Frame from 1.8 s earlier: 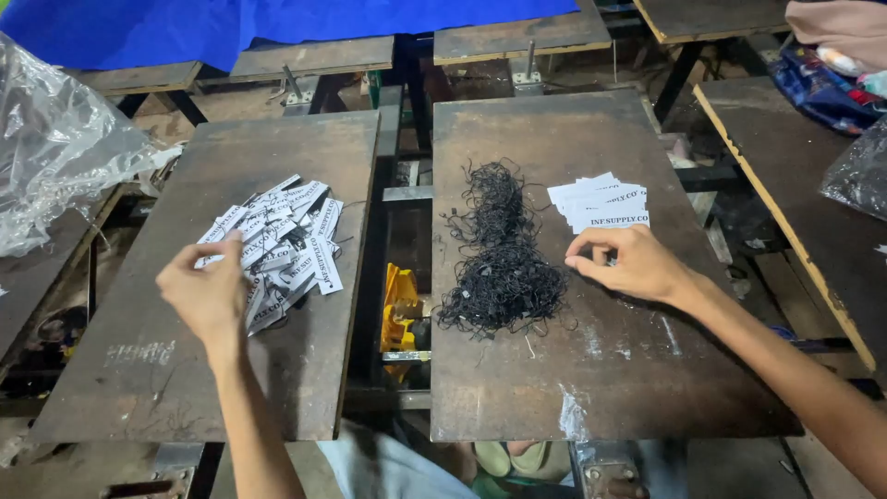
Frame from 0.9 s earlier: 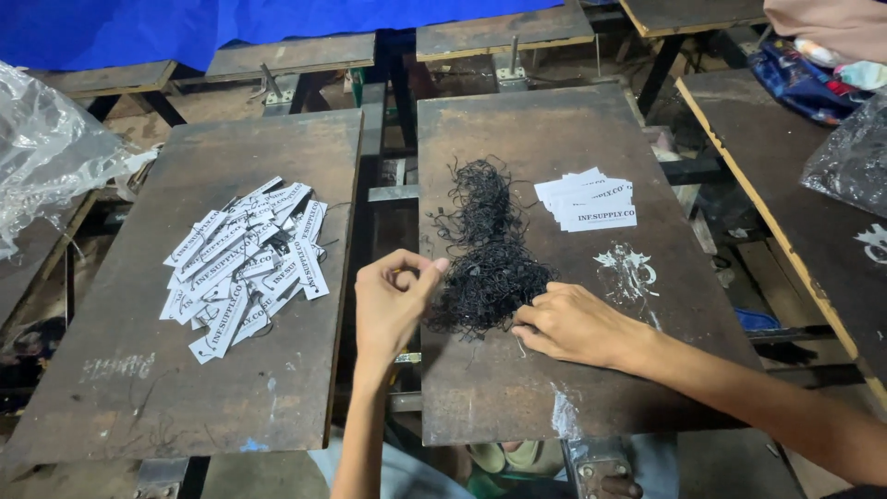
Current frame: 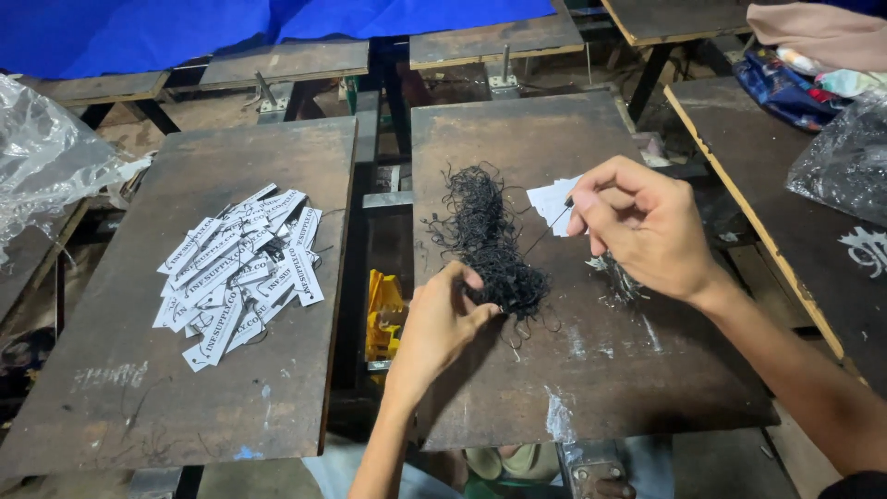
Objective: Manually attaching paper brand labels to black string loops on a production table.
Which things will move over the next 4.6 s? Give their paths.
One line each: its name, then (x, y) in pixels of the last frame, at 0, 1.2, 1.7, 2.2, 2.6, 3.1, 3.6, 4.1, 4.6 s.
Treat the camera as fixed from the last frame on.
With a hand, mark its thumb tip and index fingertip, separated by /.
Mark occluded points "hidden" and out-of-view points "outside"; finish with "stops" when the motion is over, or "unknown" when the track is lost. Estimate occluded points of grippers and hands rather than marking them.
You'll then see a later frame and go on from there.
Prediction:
white INF.SUPPLY.CO paper label: (591, 219) (591, 219) (591, 219) (591, 219) (591, 219) (588, 216) (593, 210) (596, 205) (562, 223)
black string loop: (550, 230) (512, 230) (501, 206) (506, 217) (513, 243) (515, 242) (514, 241) stops
left hand: (498, 315)/(487, 295) (499, 212)/(529, 263) (483, 194)/(493, 198) (501, 214)/(502, 195) (510, 232)/(503, 225) (515, 238)/(513, 223) (510, 238)/(509, 231) (509, 237)/(510, 231) (501, 232)/(508, 229)
right hand: (579, 199)/(568, 209) (527, 217)/(520, 222) (526, 326)/(524, 325) (514, 368)/(525, 373) (576, 232)/(573, 221) (583, 229)/(586, 218) (588, 221)/(587, 209) (588, 213)/(588, 205) (543, 222)/(544, 201)

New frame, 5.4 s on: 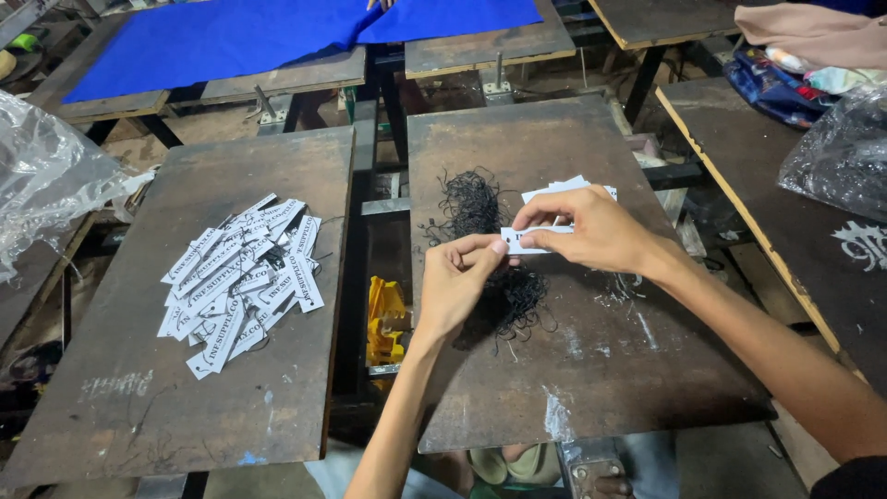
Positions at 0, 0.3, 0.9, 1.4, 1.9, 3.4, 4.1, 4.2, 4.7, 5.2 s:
white INF.SUPPLY.CO paper label: (542, 240) (542, 243) (540, 249) (533, 259) (525, 231) (488, 209) (266, 220) (232, 233) (186, 258) (185, 260)
black string loop: (504, 245) (508, 245) (515, 223) (538, 179) (534, 184) (451, 217) (237, 244) (200, 256) (158, 279) hidden
left hand: (502, 243)/(513, 236) (510, 247)/(516, 243) (506, 253)/(514, 255) (485, 254)/(488, 269) (480, 244)/(490, 248) (446, 214)/(456, 222) (240, 240)/(247, 240) (205, 254)/(211, 254) (159, 278)/(159, 285) (272, 256)/(270, 261)
right hand: (519, 242)/(516, 228) (520, 239)/(509, 232) (540, 201)/(543, 199) (585, 115)/(590, 117) (587, 143)/(590, 136) (533, 221)/(526, 216) (568, 222)/(561, 213) (571, 224)/(565, 216) (556, 259)/(551, 256) (465, 281)/(463, 284)

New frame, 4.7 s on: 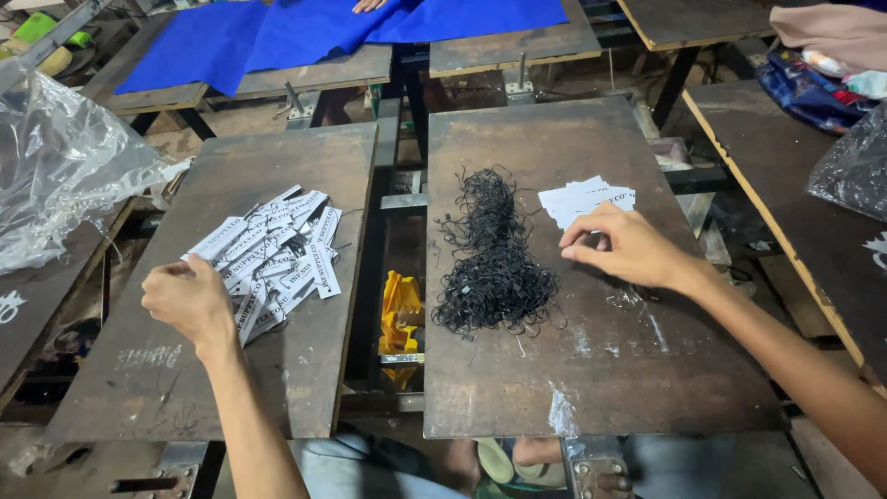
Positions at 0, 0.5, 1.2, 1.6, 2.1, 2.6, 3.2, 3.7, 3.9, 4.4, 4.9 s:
black string loop: hidden hidden (493, 252) (501, 233) (531, 189) (530, 199) (548, 189) (566, 174) (557, 179) (525, 225) (517, 257)
left hand: (191, 259)/(191, 266) (294, 242)/(292, 247) (434, 260)/(440, 257) (491, 277)/(493, 270) (459, 260)/(455, 266) (509, 267)/(507, 255) (512, 276)/(508, 245) (505, 270)/(495, 270) (499, 273)/(496, 267) (508, 272)/(512, 262) (504, 270)/(499, 262)
right hand: (569, 256)/(564, 253) (476, 273)/(475, 277) (501, 242)/(500, 232) (520, 215)/(509, 209) (562, 157)/(551, 146) (550, 169)/(545, 162) (572, 133)/(570, 126) (600, 113)/(597, 107) (588, 124)/(585, 118) (558, 184)/(539, 181) (533, 245)/(527, 254)

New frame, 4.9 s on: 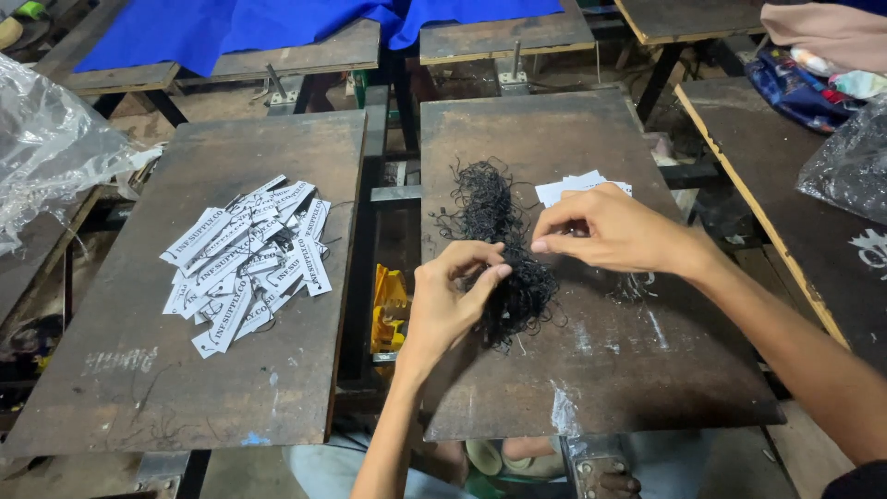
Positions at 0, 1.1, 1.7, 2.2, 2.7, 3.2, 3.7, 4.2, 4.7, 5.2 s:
black string loop: (521, 255) (514, 225) (521, 227) (517, 221) (526, 233) (525, 235) (518, 244) (517, 248) (517, 234) (520, 246)
left hand: (507, 268)/(502, 260) (478, 263)/(475, 265) (508, 245)/(508, 232) (486, 244)/(485, 244) (521, 255)/(520, 231) (510, 253)/(492, 222) (507, 252)/(445, 189) (520, 254)/(517, 240) (521, 255)/(506, 219) (521, 260)/(512, 235)
right hand: (538, 243)/(531, 252) (546, 197)/(542, 204) (532, 206)/(531, 211) (549, 197)/(550, 200) (540, 211)/(536, 217) (544, 217)/(543, 221) (532, 236)/(528, 238) (530, 233)/(524, 237) stops

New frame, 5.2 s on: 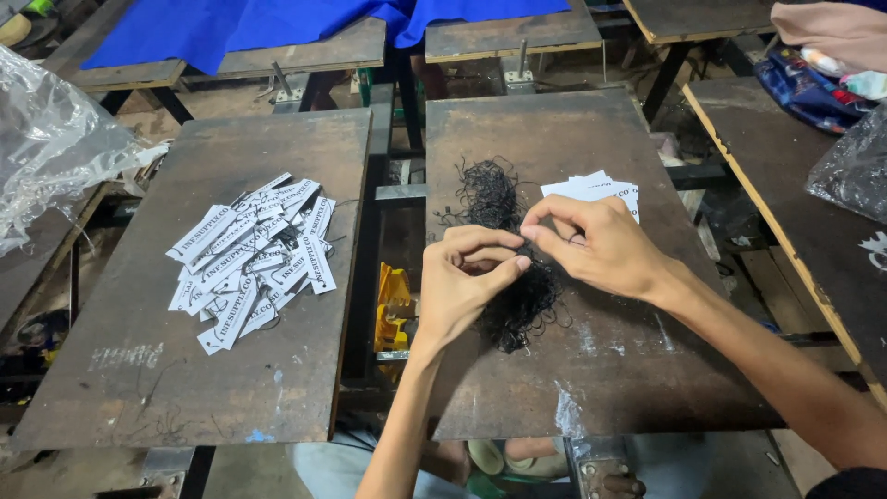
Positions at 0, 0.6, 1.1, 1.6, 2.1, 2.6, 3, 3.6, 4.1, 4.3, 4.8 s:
black string loop: (527, 245) (527, 246) (524, 250) (518, 241) (508, 254) (501, 252) (509, 240) (527, 213) (559, 223) (559, 236) (570, 265)
left hand: (528, 259)/(519, 234) (526, 259)/(528, 250) (508, 256)/(509, 260) (500, 243)/(495, 234) (504, 259)/(507, 248) (494, 253)/(498, 240) (489, 256)/(484, 234) (488, 245)/(490, 233) (552, 237)/(557, 217) (557, 229)/(555, 217) (574, 261)/(562, 230)
right hand: (536, 227)/(530, 233) (543, 233)/(534, 235) (543, 240)/(541, 243) (540, 231)/(537, 234) (530, 242)/(527, 235) (517, 272)/(505, 249) (524, 237)/(516, 234) (542, 208)/(534, 200) (566, 207)/(561, 205) (570, 236)/(565, 238) (577, 273)/(574, 277)

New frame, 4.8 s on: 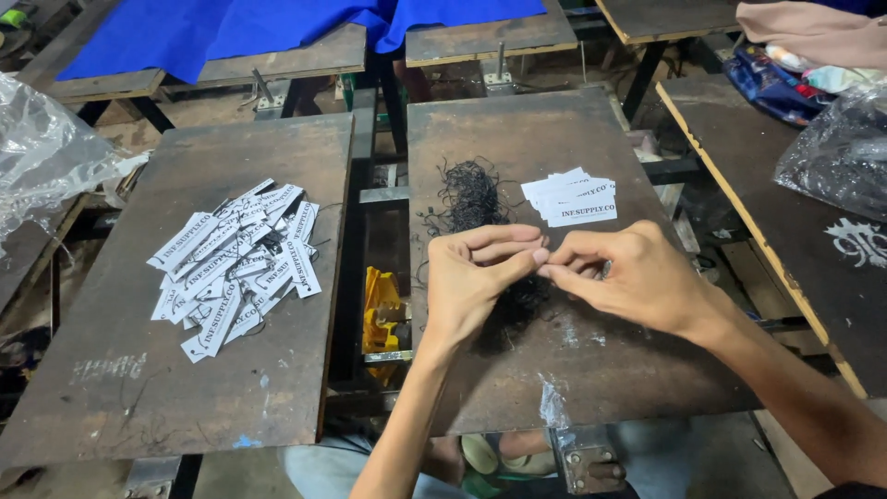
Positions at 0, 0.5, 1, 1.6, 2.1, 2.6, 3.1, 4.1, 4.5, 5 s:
white INF.SUPPLY.CO paper label: (581, 212) (583, 212) (581, 209) (561, 219) (550, 233) (547, 233) (544, 234) (551, 236) (542, 238) (530, 213)
black string loop: (543, 259) (522, 241) (515, 235) (512, 232) (509, 241) (509, 238) (510, 229) (551, 169) (555, 159) (501, 219)
left hand: (546, 255)/(535, 226) (518, 239)/(516, 217) (519, 239)/(507, 216) (510, 236)/(485, 201) (509, 242)/(488, 197) (505, 241)/(497, 218) (508, 242)/(501, 231) (508, 239)/(509, 234) (499, 245)/(505, 239) (487, 229)/(490, 226)
right hand: (551, 267)/(548, 271) (583, 218)/(579, 205) (581, 222)/(581, 205) (557, 225)/(558, 204) (536, 236)/(535, 223) (537, 237)/(527, 220) (521, 235)/(519, 235) (593, 102)/(595, 97) (610, 82)/(613, 81) (590, 187)/(586, 182)

